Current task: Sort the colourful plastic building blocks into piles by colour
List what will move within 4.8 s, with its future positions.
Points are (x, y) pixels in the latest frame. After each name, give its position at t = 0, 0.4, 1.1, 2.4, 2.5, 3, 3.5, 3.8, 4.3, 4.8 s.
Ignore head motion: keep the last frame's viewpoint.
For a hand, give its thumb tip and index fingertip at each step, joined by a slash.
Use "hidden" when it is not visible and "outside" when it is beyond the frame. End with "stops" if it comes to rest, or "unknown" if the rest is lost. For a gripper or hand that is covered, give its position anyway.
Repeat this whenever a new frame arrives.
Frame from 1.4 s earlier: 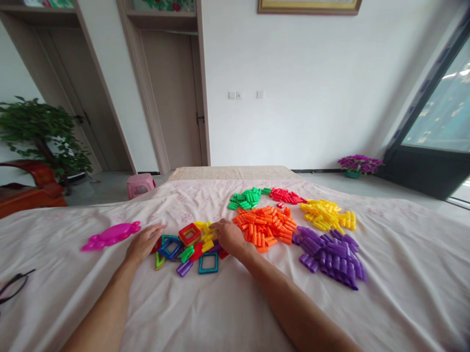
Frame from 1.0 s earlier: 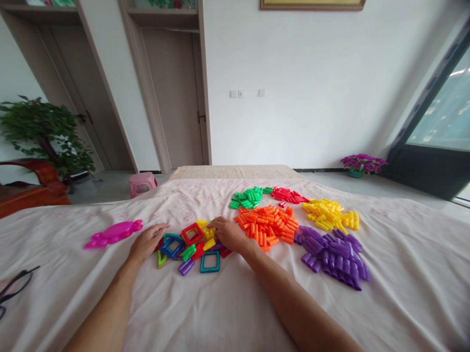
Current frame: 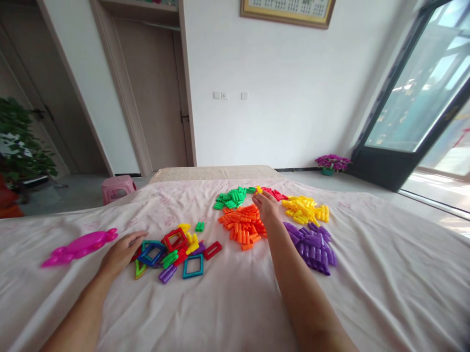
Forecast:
long yellow block: (192, 248) (192, 248) (192, 248) (192, 248) (192, 248) (192, 246) (234, 196) hidden hidden hidden
right hand: (257, 193)/(262, 192) (264, 197)/(268, 191) (196, 240)/(192, 240) (229, 209)/(224, 205) (213, 222)/(208, 219) (194, 250)/(190, 247) (236, 197)/(235, 197) (279, 196)/(282, 194) (235, 205)/(233, 200) (190, 232)/(178, 225)

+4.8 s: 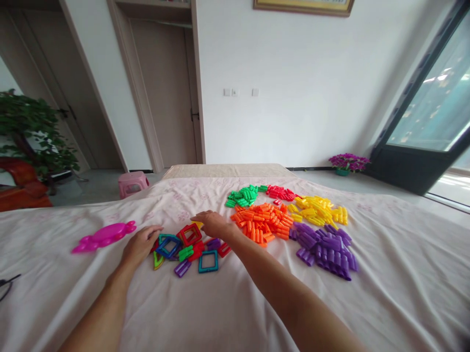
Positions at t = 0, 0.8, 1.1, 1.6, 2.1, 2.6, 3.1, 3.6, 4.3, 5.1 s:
yellow block: (197, 224) (280, 201) (300, 205) hidden hidden hidden hidden hidden hidden hidden
small green block: (214, 223) (214, 223) (214, 223) (214, 223) (210, 225) (228, 200) hidden hidden hidden hidden
long green block: (186, 253) (186, 253) (186, 253) (186, 253) (186, 253) (186, 253) (184, 255) (223, 205) hidden hidden
right hand: (203, 228)/(192, 221) (280, 204)/(276, 196) (302, 209)/(299, 202) (290, 206)/(283, 198) (211, 228)/(207, 223) (227, 204)/(223, 197) (187, 259)/(183, 251) (222, 209)/(221, 206) (219, 239)/(213, 238) (324, 219)/(322, 226)

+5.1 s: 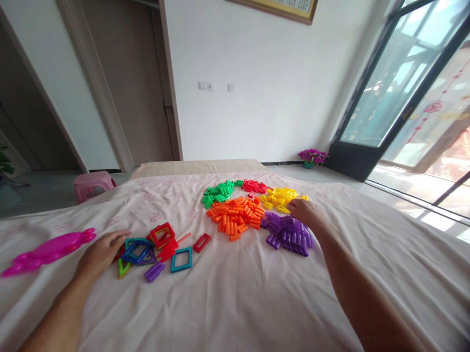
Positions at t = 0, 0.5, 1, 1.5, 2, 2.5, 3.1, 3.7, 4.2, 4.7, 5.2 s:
red block: (170, 247) (170, 247) (168, 247) (228, 203) hidden hidden hidden hidden hidden hidden hidden
red block: (166, 254) (166, 254) (166, 254) (166, 254) (166, 254) (166, 249) (206, 216) (236, 191) hidden hidden hidden
right hand: (288, 207)/(287, 213) (191, 247)/(187, 244) (171, 251)/(172, 245) (227, 204)/(228, 203) (184, 241)/(178, 239) (169, 253)/(169, 246) (228, 222)/(226, 218) (241, 194)/(240, 194) (205, 217)/(198, 217) (172, 249)/(171, 243) (171, 252)/(167, 246)

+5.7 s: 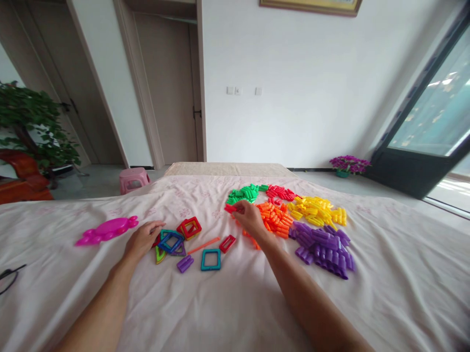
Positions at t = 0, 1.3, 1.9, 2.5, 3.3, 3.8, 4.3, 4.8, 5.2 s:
stack of red square tiles: (189, 228) (183, 218) (195, 220) (204, 228) (205, 229) (205, 230) (200, 229) (199, 227) (204, 231)
left hand: (160, 227)/(164, 225) (189, 223)/(185, 212) (200, 227)/(200, 213) (210, 235)/(204, 217) (206, 239)/(209, 223) (213, 243)/(209, 224) (206, 240)/(207, 225) (208, 236)/(206, 220) (214, 248)/(209, 229)
right hand: (236, 213)/(234, 208) (216, 244)/(207, 245) (216, 234)/(212, 225) (211, 238)/(210, 223) (217, 239)/(208, 224) (213, 238)/(209, 225) (214, 234)/(207, 227) (211, 232)/(210, 220) (206, 242)/(209, 220)

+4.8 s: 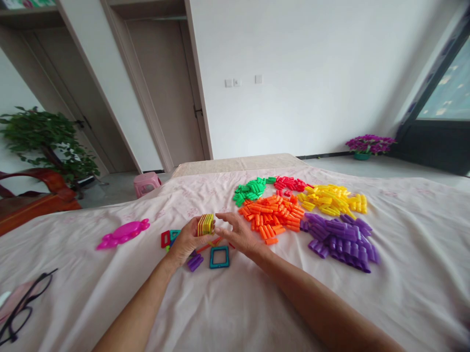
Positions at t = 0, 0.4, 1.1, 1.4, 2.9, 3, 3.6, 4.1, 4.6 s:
stack of red square tiles: (203, 226) (209, 230) (201, 227) (203, 226) (209, 232) (211, 232) (206, 236) (203, 237) (182, 222)
yellow square tiles: hidden hidden (223, 224) (226, 224) (207, 225) (209, 227) hidden hidden (208, 241)
left hand: (213, 235)/(210, 219) (219, 246)/(214, 227) (212, 236)/(214, 226) (213, 236)/(214, 225) (211, 223)/(218, 230) (215, 226)/(220, 231) (214, 229)/(216, 231) (212, 236)/(216, 233) (194, 230)/(183, 223)
right hand: (215, 231)/(215, 218) (211, 240)/(212, 218) (227, 216)/(221, 210) (234, 209)/(226, 207) (220, 227)/(213, 218) (224, 226)/(219, 215) (206, 251)/(199, 221) (200, 257)/(196, 224) (223, 235)/(215, 230)

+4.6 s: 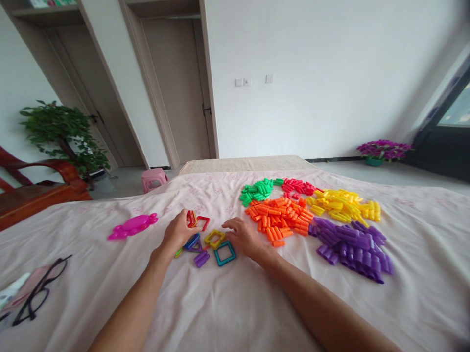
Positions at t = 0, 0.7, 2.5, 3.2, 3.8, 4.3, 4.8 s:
stack of red square tiles: (191, 219) (204, 221) (220, 211) stops
yellow square tiles: (214, 239) (214, 239) (213, 230) (206, 224) (202, 227) stops
teal square tile: (225, 253) (225, 253) (221, 244) (215, 242) (228, 226) (229, 226) (234, 223)
blue square tiles: (191, 242) (191, 242) (191, 242) (191, 242) (191, 242) (189, 234) (229, 227)
left hand: (201, 228)/(191, 220) (203, 231)/(206, 220) (214, 237)/(214, 221) (207, 230)/(206, 219) (190, 229)/(188, 226) (191, 242)/(192, 230) (230, 232)/(231, 221)

